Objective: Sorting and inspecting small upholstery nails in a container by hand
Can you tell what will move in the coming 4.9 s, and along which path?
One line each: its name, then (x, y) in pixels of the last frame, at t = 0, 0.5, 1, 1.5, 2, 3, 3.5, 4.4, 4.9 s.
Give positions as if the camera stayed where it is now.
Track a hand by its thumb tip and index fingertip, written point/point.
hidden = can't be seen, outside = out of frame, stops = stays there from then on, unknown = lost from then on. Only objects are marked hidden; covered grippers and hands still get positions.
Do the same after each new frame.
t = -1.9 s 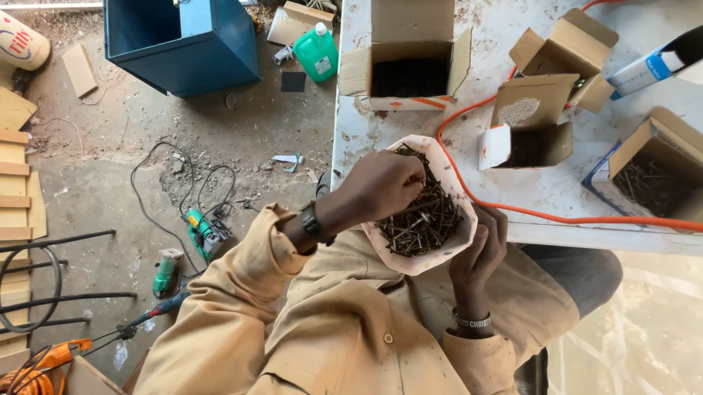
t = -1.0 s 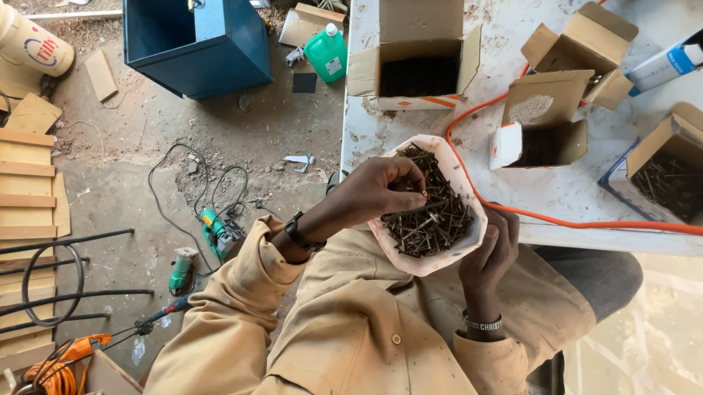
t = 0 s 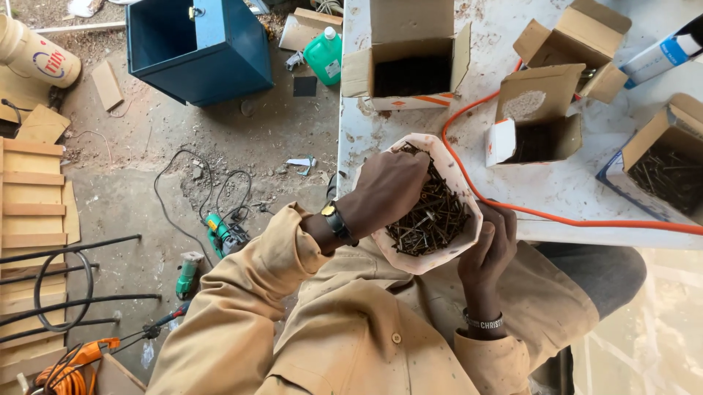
left hand: (416, 174)/(418, 170) (410, 179)/(417, 170) (425, 168)/(434, 170) (418, 147)/(424, 176) (439, 179)/(445, 178) (417, 143)/(422, 168) (409, 177)/(409, 173) (390, 161)/(409, 164) (423, 164)/(427, 161)

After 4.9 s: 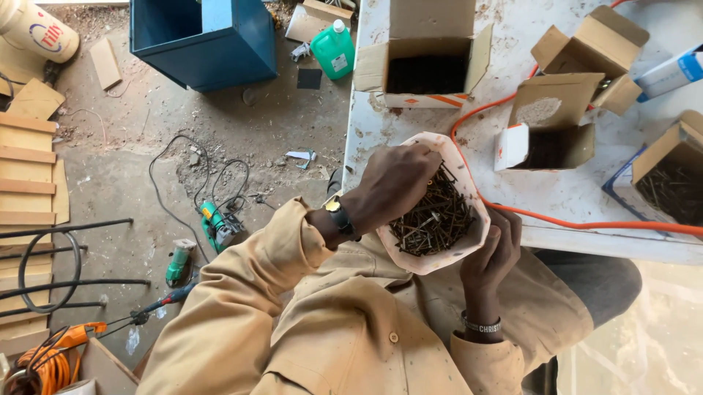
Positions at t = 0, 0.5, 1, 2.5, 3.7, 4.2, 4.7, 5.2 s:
white plastic tub of nails: (429, 204) (428, 204) (429, 204) (401, 207) (397, 206) (390, 204) (399, 207) (406, 209)
left hand: (434, 163)/(437, 160) (425, 178)/(423, 178) (425, 187)/(427, 187) (354, 186)/(370, 191) (352, 217)/(356, 228) (334, 197)/(345, 216) (323, 167)/(347, 181) (341, 160)/(362, 175)
right hand: (498, 230)/(477, 213) (501, 228)/(476, 211) (500, 227)/(476, 210) (438, 183)/(425, 171) (402, 187)/(406, 190) (404, 173)/(401, 161) (410, 170)/(420, 163) (421, 174)/(413, 166)

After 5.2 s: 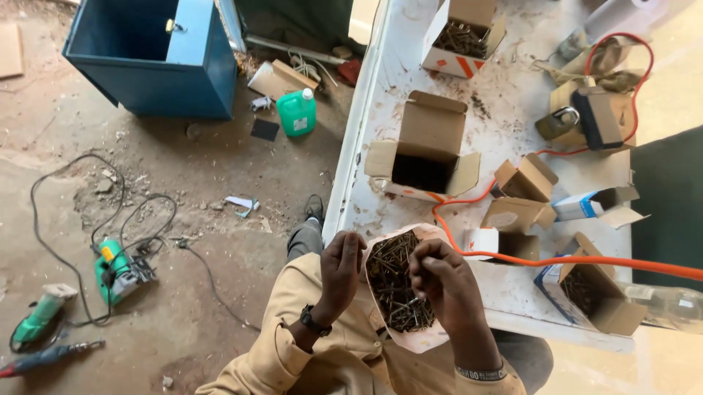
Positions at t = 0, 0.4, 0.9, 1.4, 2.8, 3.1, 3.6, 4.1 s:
white plastic tub of nails: (408, 287) (410, 289) (383, 274) (414, 281) stops
left hand: (351, 234)/(366, 250) (359, 239)/(365, 251) (326, 238)/(334, 247) (353, 233)/(361, 244) (356, 238)/(362, 250) stops
right hand: (426, 259)/(418, 250) (403, 247)/(408, 246) (378, 252)/(380, 247) (450, 276)/(445, 276) (595, 309)/(590, 311) (536, 299)/(531, 294) (423, 280)/(430, 289) (442, 297)/(433, 297)

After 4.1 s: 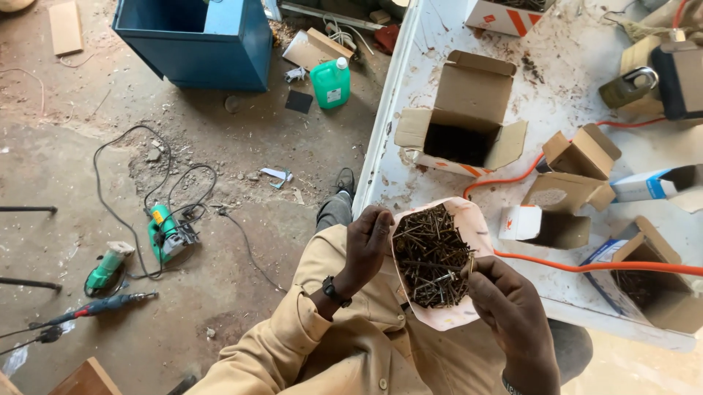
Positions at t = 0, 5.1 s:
left hand: (386, 214)/(391, 224) (387, 237)/(394, 204)
right hand: (472, 277)/(462, 277) (431, 205)/(430, 198)

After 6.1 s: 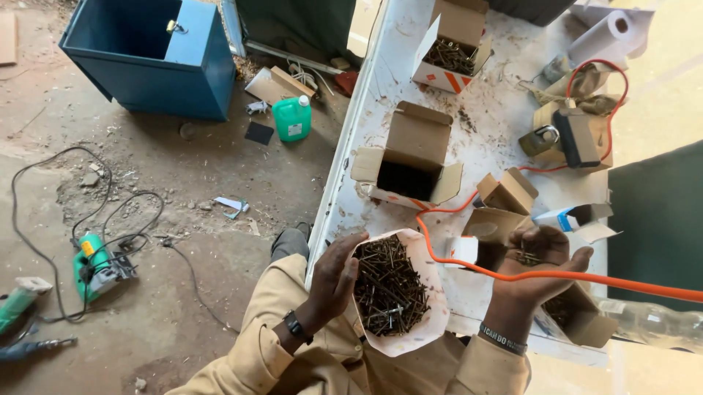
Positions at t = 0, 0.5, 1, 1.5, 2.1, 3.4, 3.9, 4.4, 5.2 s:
long thick rusty nail: hidden hidden hidden hidden (379, 291) (387, 292) (388, 295) stops
right hand: (589, 252)/(542, 234) (562, 261)/(526, 252) (411, 303)/(399, 290) (387, 289)/(390, 283) (399, 271)/(392, 267) (410, 314)/(412, 305) (373, 293)/(384, 280) (406, 296)/(400, 289) (398, 260)/(397, 253)

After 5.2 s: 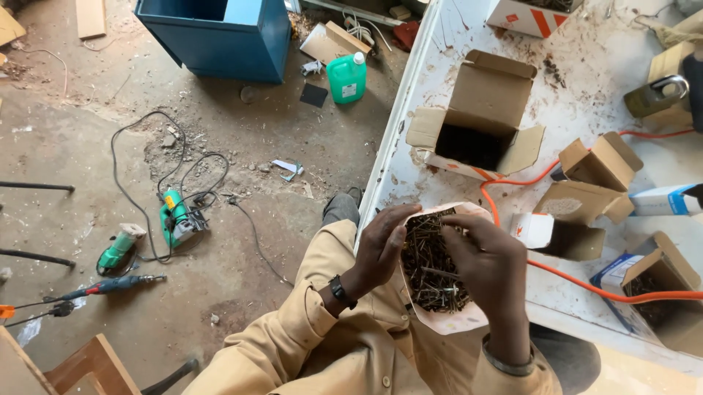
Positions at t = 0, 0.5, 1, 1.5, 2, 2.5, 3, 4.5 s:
right hand: (450, 233)/(450, 225) (445, 267)/(451, 261) (439, 278)/(455, 276) (487, 263)/(474, 263) (440, 246)/(447, 247) (431, 249)/(437, 246) (438, 237)/(438, 230) (454, 253)/(449, 252)

